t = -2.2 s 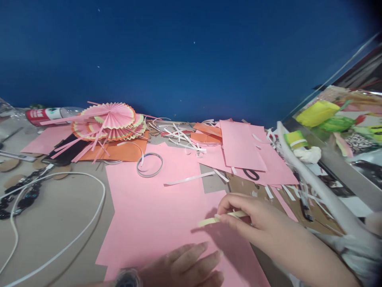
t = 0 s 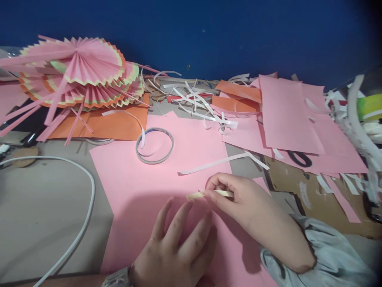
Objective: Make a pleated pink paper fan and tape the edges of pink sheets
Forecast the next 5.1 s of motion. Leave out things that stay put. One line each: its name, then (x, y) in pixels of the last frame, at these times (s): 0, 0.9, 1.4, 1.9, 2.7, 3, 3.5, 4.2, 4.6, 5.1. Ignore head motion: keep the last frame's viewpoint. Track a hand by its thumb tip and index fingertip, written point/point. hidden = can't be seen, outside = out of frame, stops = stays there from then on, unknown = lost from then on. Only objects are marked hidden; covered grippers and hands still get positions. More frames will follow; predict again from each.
narrow pale yellow paper strip: (209, 193) (206, 193) (204, 194) (203, 193) (209, 197) (207, 196) (217, 200) (221, 210) (224, 212) (207, 212)
pink paper sheet: (230, 246) (230, 246) (230, 246) (230, 246) (230, 246) (230, 246) (230, 246) (230, 246) (248, 280) (247, 280)
left hand: (214, 268)/(217, 228) (198, 261)/(192, 194) (201, 263)/(192, 194) (201, 272)/(191, 194) (196, 260)/(199, 201) (195, 263)/(197, 203) (196, 261)/(195, 204) (197, 261)/(204, 209) (194, 257)/(216, 227) (191, 255)/(206, 223)
right hand: (210, 189)/(212, 196) (208, 188)/(213, 196) (208, 187)/(213, 196) (208, 187)/(212, 195) (216, 188)/(218, 205) (217, 195)/(212, 199) (238, 198)/(241, 207) (235, 208)/(229, 200) (237, 196)/(229, 208) unknown

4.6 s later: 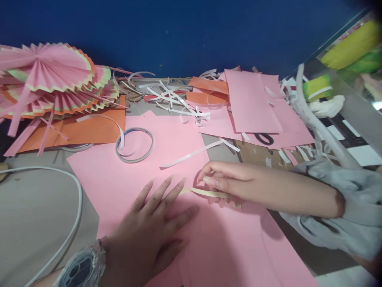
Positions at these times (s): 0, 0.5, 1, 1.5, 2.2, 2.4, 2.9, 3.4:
narrow pale yellow paper strip: (200, 192) (184, 194) (165, 196) (162, 196) (168, 191) (168, 193) (171, 191) (173, 190)
pink paper sheet: (233, 249) (233, 251) (201, 238) (195, 237) (202, 238) (204, 234) stops
left hand: (183, 239)/(199, 208) (179, 237)/(189, 206) (193, 262)/(206, 223) (199, 270)/(207, 220) (173, 266)/(169, 212) (164, 260)/(160, 201) (163, 262)/(159, 204) (165, 250)/(164, 198)

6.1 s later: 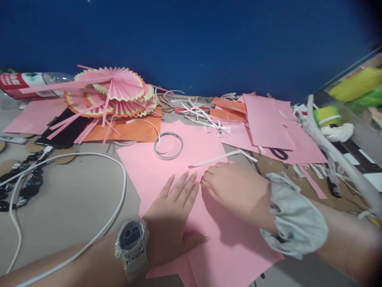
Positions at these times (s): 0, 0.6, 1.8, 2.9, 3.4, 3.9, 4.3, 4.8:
narrow pale yellow paper strip: (200, 183) (207, 184) (208, 182) (208, 180) (208, 183) (206, 190) (205, 190) (203, 187)
pink paper sheet: (226, 235) (226, 235) (226, 235) (226, 235) (226, 235) (215, 230) (213, 233) (216, 232)
left hand: (209, 236)/(201, 183) (211, 234)/(201, 184) (209, 232)/(211, 191) (210, 234)/(209, 183) (209, 233)/(203, 183) (201, 198)/(196, 203) (193, 194)/(186, 208) (192, 203)/(200, 191)
right hand: (204, 182)/(205, 178) (214, 179)/(227, 188) (218, 177)/(230, 189) (215, 179)/(219, 188) (222, 179)/(224, 187) (220, 187)/(220, 194) (216, 184)/(217, 191) (220, 176)/(215, 178)

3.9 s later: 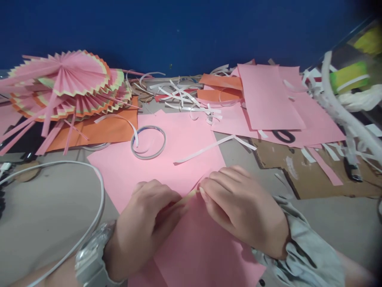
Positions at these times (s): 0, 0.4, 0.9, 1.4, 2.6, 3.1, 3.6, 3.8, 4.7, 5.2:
narrow pale yellow paper strip: (191, 195) (190, 194) (187, 191) (195, 191) (195, 191) (195, 191) (196, 191) (197, 190) (198, 189) (190, 198)
pink paper sheet: (203, 241) (202, 243) (205, 243) (214, 239) (216, 242) (216, 242) (216, 242) (216, 242) (216, 242) (212, 241)
left hand: (184, 205)/(179, 210) (176, 200)/(168, 218) (176, 211)/(184, 196) (191, 238)/(195, 195) (193, 239)/(197, 200) (194, 237)/(199, 203) (187, 234)/(203, 206) (188, 235)/(204, 205) (187, 233)/(202, 203) (183, 214)/(186, 190)
right hand: (206, 190)/(208, 198) (203, 186)/(205, 193) (206, 176)/(202, 178) (204, 180)/(194, 178) (206, 186)/(191, 176) (207, 187)/(193, 180) (208, 182)/(196, 179) (212, 180)/(197, 171) (212, 172)/(212, 175) (208, 182)/(210, 188)

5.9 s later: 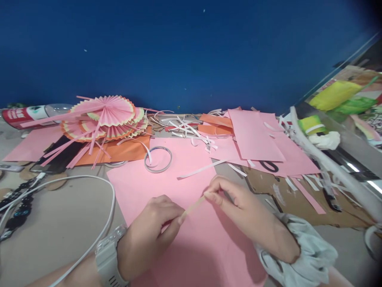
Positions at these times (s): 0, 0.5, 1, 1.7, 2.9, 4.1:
narrow pale yellow paper strip: (195, 206) (206, 196) (200, 200) (204, 194) (207, 190) (180, 205)
pink paper sheet: (212, 251) (226, 241) (219, 245) (220, 239) (223, 235) (209, 249)
left hand: (185, 214)/(173, 235) (181, 212)/(177, 232) (183, 216)/(183, 213) (178, 208)/(172, 201) (173, 207)/(176, 211) (175, 209)/(175, 215)
right hand: (209, 191)/(213, 200) (234, 173)/(239, 183) (229, 178)/(233, 187) (236, 176)/(239, 182) (242, 171)/(243, 178) (190, 204)/(184, 212)

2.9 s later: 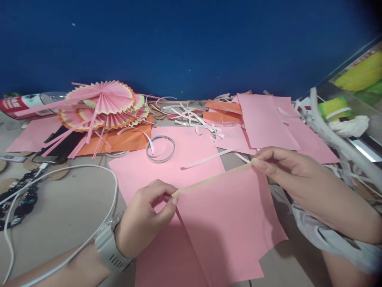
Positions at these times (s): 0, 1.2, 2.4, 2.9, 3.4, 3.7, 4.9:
narrow pale yellow paper strip: (213, 179) (182, 197) hidden (219, 194) (227, 175) (224, 171) (201, 156)
pink paper sheet: (230, 226) (216, 237) (221, 243) (224, 238) (235, 228) (223, 227) (204, 213)
left hand: (176, 196)/(180, 201) (179, 199)/(179, 205) (171, 209)/(180, 212) (174, 200)/(186, 192) (166, 186)/(165, 194) (182, 214)/(187, 212) (171, 199)/(184, 224)
right hand: (253, 160)/(253, 168) (194, 194)/(188, 202) (277, 211)/(267, 209) (260, 192)/(254, 192) (259, 178)/(255, 177) (251, 174)/(253, 153) (241, 180)/(230, 179)

